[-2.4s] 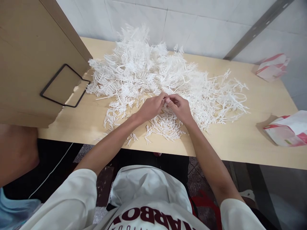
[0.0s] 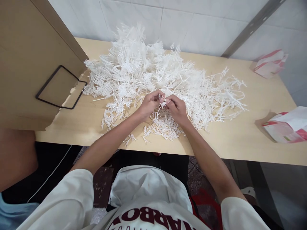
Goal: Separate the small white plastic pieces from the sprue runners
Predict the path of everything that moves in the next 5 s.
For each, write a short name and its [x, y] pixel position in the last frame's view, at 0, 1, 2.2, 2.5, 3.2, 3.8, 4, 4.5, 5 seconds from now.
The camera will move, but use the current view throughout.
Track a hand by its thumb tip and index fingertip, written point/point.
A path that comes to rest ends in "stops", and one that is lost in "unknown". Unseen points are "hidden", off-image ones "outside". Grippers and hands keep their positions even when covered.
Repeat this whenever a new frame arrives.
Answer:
left hand: [163, 99]/[164, 99] [166, 94]/[161, 99] [164, 97]/[163, 99] [162, 100]/[162, 102] [165, 94]/[163, 96] [156, 102]/[165, 101] [158, 101]/[164, 102] [163, 99]/[163, 100] [163, 94]/[162, 96]
right hand: [167, 99]/[165, 104] [165, 99]/[163, 100] [165, 98]/[164, 97] [166, 99]/[164, 99] [168, 96]/[168, 93] [166, 103]/[162, 105] [166, 103]/[163, 106] [166, 102]/[161, 103] [165, 98]/[163, 99]

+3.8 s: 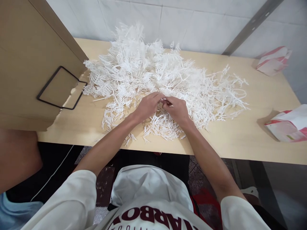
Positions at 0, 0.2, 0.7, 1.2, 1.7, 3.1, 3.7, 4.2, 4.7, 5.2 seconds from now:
left hand: [156, 102]/[164, 101] [158, 100]/[164, 101] [163, 98]/[163, 100] [162, 94]/[162, 96] [160, 98]/[164, 99] [164, 102]/[167, 101] [164, 101]/[165, 102] [164, 102]/[165, 101] [163, 93]/[164, 93] [165, 96]/[165, 98]
right hand: [165, 102]/[162, 104] [166, 102]/[163, 106] [166, 101]/[161, 102] [165, 97]/[163, 99] [165, 100]/[163, 97] [167, 101]/[169, 103] [167, 104]/[169, 104] [168, 105]/[170, 106] [167, 97]/[164, 97] [165, 99]/[166, 98]

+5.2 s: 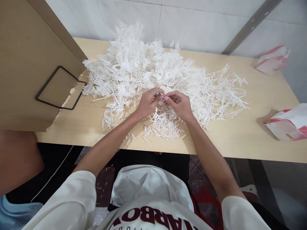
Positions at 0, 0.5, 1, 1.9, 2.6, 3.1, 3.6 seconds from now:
white plastic branched sprue runner: [157, 111] [159, 110] [160, 104] [180, 101] [149, 96] [153, 83] hidden
left hand: [165, 96]/[165, 97] [164, 95]/[161, 95] [162, 91]/[163, 81] [171, 107]/[170, 98] [149, 77]/[160, 82] [155, 83]/[155, 85] unknown
right hand: [165, 99]/[166, 98] [165, 105]/[170, 104] [168, 95]/[166, 98] [181, 87]/[175, 89] [161, 107]/[158, 94] [174, 93]/[182, 77] [178, 91]/[176, 86]

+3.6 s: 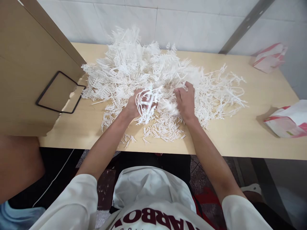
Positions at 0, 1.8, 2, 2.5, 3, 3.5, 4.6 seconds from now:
white plastic branched sprue runner: hidden [154, 101] [153, 100] [155, 99] [154, 99] [146, 92] [154, 99]
right hand: [175, 92]/[174, 87] [167, 98]/[166, 98] [167, 97]/[166, 94] [166, 96]/[164, 95] [164, 101]/[164, 104] [168, 97]/[166, 103] [163, 100]/[166, 108]

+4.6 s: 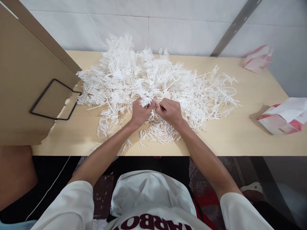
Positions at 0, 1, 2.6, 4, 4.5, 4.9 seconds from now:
white plastic branched sprue runner: [149, 103] [148, 101] hidden [158, 121] [154, 123] [153, 122]
right hand: [157, 103]/[160, 111] [156, 102]/[157, 106] [172, 92]/[171, 99] [157, 100]/[158, 106] [160, 97]/[159, 103] [158, 100]/[159, 100]

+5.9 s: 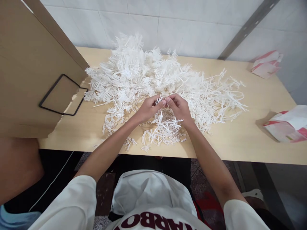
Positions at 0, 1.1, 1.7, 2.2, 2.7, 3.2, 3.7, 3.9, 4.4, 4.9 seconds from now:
white plastic branched sprue runner: [161, 123] [161, 115] [162, 117] [155, 118] [155, 118] [153, 121] [148, 121] [149, 121] [149, 120] [152, 121]
left hand: [168, 102]/[162, 107] [165, 101]/[166, 91] [166, 100]/[167, 98] [168, 103]/[164, 103] [167, 102]/[163, 107] [167, 100]/[161, 106] [167, 100]/[161, 105] [165, 98]/[161, 104] [168, 101]/[163, 105] [166, 101]/[164, 105]
right hand: [166, 99]/[165, 102] [166, 98]/[165, 93] [167, 99]/[165, 97] [169, 100]/[172, 89] [166, 99]/[163, 96] [169, 97]/[165, 98] [169, 97]/[165, 99] [167, 98]/[164, 98] [168, 98]/[165, 99] [166, 99]/[163, 97]

